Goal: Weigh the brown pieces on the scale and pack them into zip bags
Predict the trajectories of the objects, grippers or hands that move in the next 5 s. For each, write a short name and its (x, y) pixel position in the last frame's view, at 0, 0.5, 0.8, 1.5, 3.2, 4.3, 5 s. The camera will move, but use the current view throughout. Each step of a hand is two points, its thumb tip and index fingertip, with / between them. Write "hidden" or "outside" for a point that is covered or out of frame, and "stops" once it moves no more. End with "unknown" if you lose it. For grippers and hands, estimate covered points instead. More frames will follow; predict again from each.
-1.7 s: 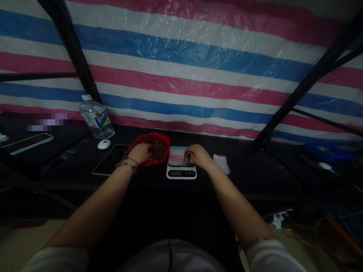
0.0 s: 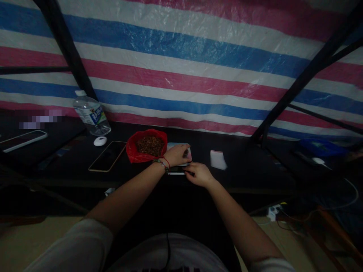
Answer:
small metal cup: (185, 153) (178, 142) (176, 142) (177, 146) (180, 153) stops
left hand: (190, 159)/(191, 146) (182, 148)/(183, 136) (179, 148)/(180, 136) (182, 150)/(182, 140) (156, 150)/(157, 146) (163, 141)/(165, 141) (183, 149)/(184, 150)
right hand: (187, 174)/(182, 170) (186, 172)/(183, 170) (196, 160)/(194, 160) (195, 162)/(198, 167) (198, 158)/(202, 165) stops

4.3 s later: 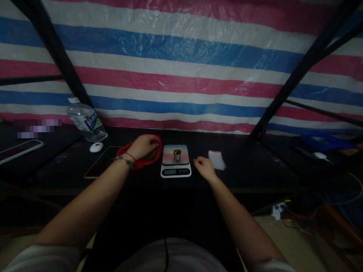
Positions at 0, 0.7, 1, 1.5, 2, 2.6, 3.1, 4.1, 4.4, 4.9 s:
left hand: (158, 144)/(161, 143) (180, 150)/(181, 151) (178, 147)/(181, 146) (180, 153)/(182, 153) (178, 152)/(180, 144) (147, 149)/(147, 149) (144, 149)/(145, 148) (177, 144)/(179, 145) (178, 145)/(181, 147) (177, 142)/(182, 143)

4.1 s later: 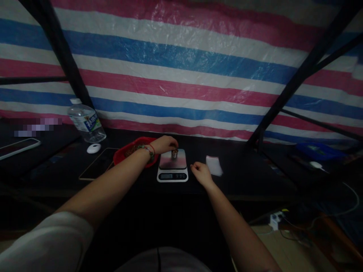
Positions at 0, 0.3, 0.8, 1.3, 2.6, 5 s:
left hand: (175, 148)/(177, 149) (176, 149)/(178, 151) (175, 146)/(180, 147) (174, 146)/(180, 146) (147, 158)/(148, 154) (147, 156)/(148, 154)

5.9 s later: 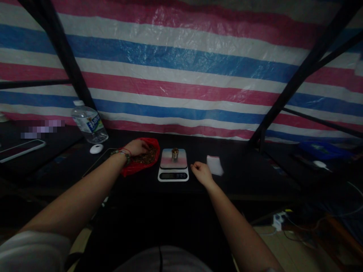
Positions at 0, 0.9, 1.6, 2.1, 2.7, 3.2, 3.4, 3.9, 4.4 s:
pinch of brown pieces: hidden hidden (143, 151) (142, 151) (169, 158) (170, 158) (169, 161) stops
left hand: (148, 153)/(150, 151) (146, 156)/(148, 153) (144, 157)/(145, 155) (142, 156)/(145, 153) (170, 162)/(171, 161) (171, 160)/(174, 158) (165, 152)/(164, 154) (148, 157)/(148, 156) (152, 156)/(157, 151)

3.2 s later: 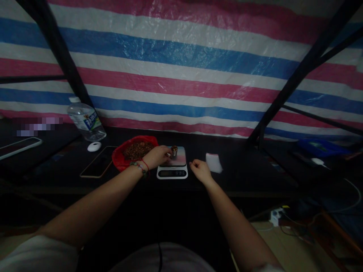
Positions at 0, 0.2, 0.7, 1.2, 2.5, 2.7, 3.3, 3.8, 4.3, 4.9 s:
pinch of brown pieces: hidden hidden hidden hidden (146, 147) (147, 145) (169, 155) (173, 159) stops
left hand: (170, 157)/(172, 156) (163, 150)/(163, 152) (146, 155)/(147, 154) (150, 154)/(155, 149) (147, 150)/(149, 149) (148, 149)/(150, 147) (170, 158)/(171, 158) (175, 160)/(177, 160) (169, 160)/(169, 161) (163, 157)/(164, 158)

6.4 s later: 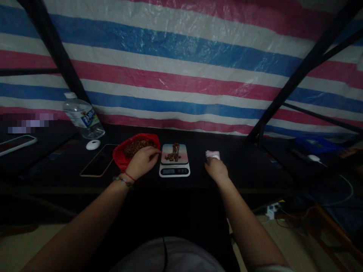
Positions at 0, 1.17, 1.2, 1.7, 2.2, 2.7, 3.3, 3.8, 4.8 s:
small clear zip bag: (213, 156) (173, 173) (172, 173) (167, 150) (164, 165) (166, 167) (167, 168) (164, 171) (161, 166)
left hand: (159, 155)/(162, 154) (167, 177)/(168, 160) (167, 178)/(170, 162) (167, 153)/(167, 153) (167, 166)/(170, 168) (168, 167)/(166, 175) (164, 172)/(162, 180) (171, 178)/(170, 170) (168, 174)/(166, 159)
right hand: (206, 164)/(208, 161) (183, 163)/(179, 163) (179, 164)/(175, 165) (177, 156)/(174, 146) (168, 168)/(164, 159) (169, 167)/(165, 172) (176, 167)/(171, 165) (170, 172)/(165, 171) (176, 152)/(180, 139)

